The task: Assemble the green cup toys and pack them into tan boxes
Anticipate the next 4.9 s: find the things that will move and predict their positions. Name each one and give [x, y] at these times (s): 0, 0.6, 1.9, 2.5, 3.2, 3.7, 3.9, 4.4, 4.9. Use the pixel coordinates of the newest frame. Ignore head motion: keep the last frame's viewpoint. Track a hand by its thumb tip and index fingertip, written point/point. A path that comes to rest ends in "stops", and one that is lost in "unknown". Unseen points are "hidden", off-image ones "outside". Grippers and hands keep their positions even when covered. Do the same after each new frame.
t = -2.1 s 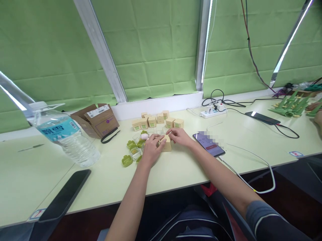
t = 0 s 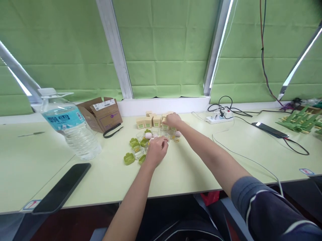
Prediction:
green flower-shaped cup: hidden hidden [166, 147] [165, 137] [166, 137] [167, 138] [168, 139] stops
left hand: [165, 142]/[169, 143] [167, 142]/[170, 144] [165, 151]/[170, 142] [167, 140]/[166, 128] [166, 141]/[168, 132] [167, 142]/[170, 132] [167, 143]/[170, 133] [168, 143]/[171, 133] [169, 143]/[173, 134]
right hand: [162, 123]/[168, 118] [177, 137]/[174, 138] [178, 142]/[178, 141] [172, 135]/[172, 132] [172, 137]/[170, 133] [171, 139]/[168, 137] [171, 139]/[168, 137] [170, 140]/[168, 139] [171, 139]/[170, 141]

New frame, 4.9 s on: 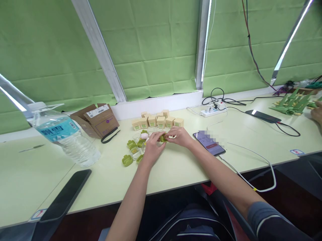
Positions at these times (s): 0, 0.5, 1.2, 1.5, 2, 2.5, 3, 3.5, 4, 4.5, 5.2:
left hand: [164, 141]/[166, 132] [165, 142]/[166, 134] [166, 141]/[165, 132] [165, 141]/[164, 131] [165, 139]/[163, 130] [161, 138]/[163, 138] [162, 138]/[163, 140] [161, 137]/[162, 140] [159, 137]/[160, 141] [158, 137]/[159, 136] [165, 142]/[165, 132]
right hand: [165, 138]/[164, 140] [164, 139]/[164, 142] [165, 137]/[164, 137] [167, 132]/[168, 134] [167, 134]/[172, 139] [167, 135]/[170, 140] stops

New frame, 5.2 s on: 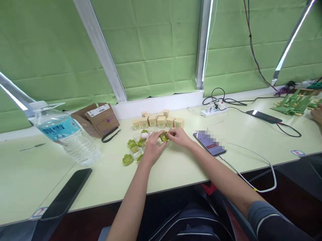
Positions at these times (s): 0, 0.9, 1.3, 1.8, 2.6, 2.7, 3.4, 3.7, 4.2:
pale pink round toy: hidden [174, 131] [174, 132] [175, 131] [164, 131] [164, 132] [164, 133] stops
left hand: [166, 141]/[166, 132] [162, 138]/[160, 129] stops
right hand: [166, 135]/[170, 140] [175, 135]/[172, 127] [175, 135]/[174, 128] [177, 134]/[174, 128] [164, 135]/[164, 128] [164, 136]/[164, 129] [164, 136]/[162, 131] [164, 136]/[163, 132] [163, 138]/[161, 133]

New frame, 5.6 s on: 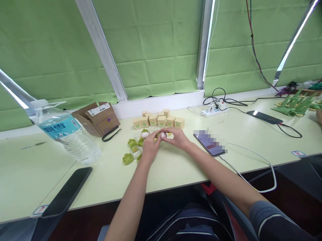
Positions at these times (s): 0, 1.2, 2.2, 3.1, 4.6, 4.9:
right hand: [162, 138]/[159, 132] [161, 137]/[160, 131] [167, 131]/[164, 130] [167, 140]/[164, 136] [165, 145]/[164, 132] [166, 144]/[165, 133]

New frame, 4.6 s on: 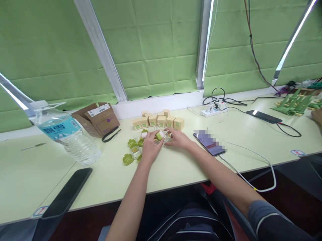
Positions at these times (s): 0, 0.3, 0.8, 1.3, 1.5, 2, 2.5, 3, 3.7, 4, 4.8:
right hand: [165, 145]/[164, 132] [166, 144]/[164, 133] [165, 141]/[164, 131] [164, 142]/[163, 133] [163, 142]/[162, 132] [164, 139]/[161, 128] [166, 138]/[162, 128] [165, 139]/[161, 130] [164, 140]/[160, 131] [164, 142]/[159, 131] [162, 144]/[160, 135]

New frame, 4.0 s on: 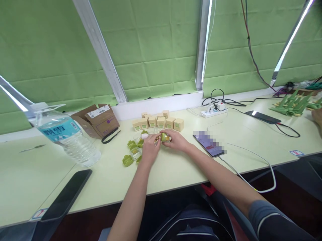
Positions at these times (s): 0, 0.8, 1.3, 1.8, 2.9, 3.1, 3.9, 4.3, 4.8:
green flower-shaped cup: [165, 138] [165, 139] [167, 137] [172, 134] hidden hidden hidden hidden hidden
left hand: [159, 139]/[162, 135] [159, 139]/[162, 135] [159, 139]/[162, 136] [158, 139]/[162, 138] [153, 142]/[157, 140] [152, 144]/[158, 138] [149, 140]/[156, 136] [145, 137]/[150, 135] [145, 140]/[146, 139]
right hand: [164, 143]/[159, 132] [162, 145]/[160, 136] [165, 142]/[165, 135] [169, 138]/[169, 132] [163, 141]/[160, 140] [162, 142]/[158, 141] [162, 142]/[160, 143] [163, 141]/[163, 143] [164, 139]/[164, 141]

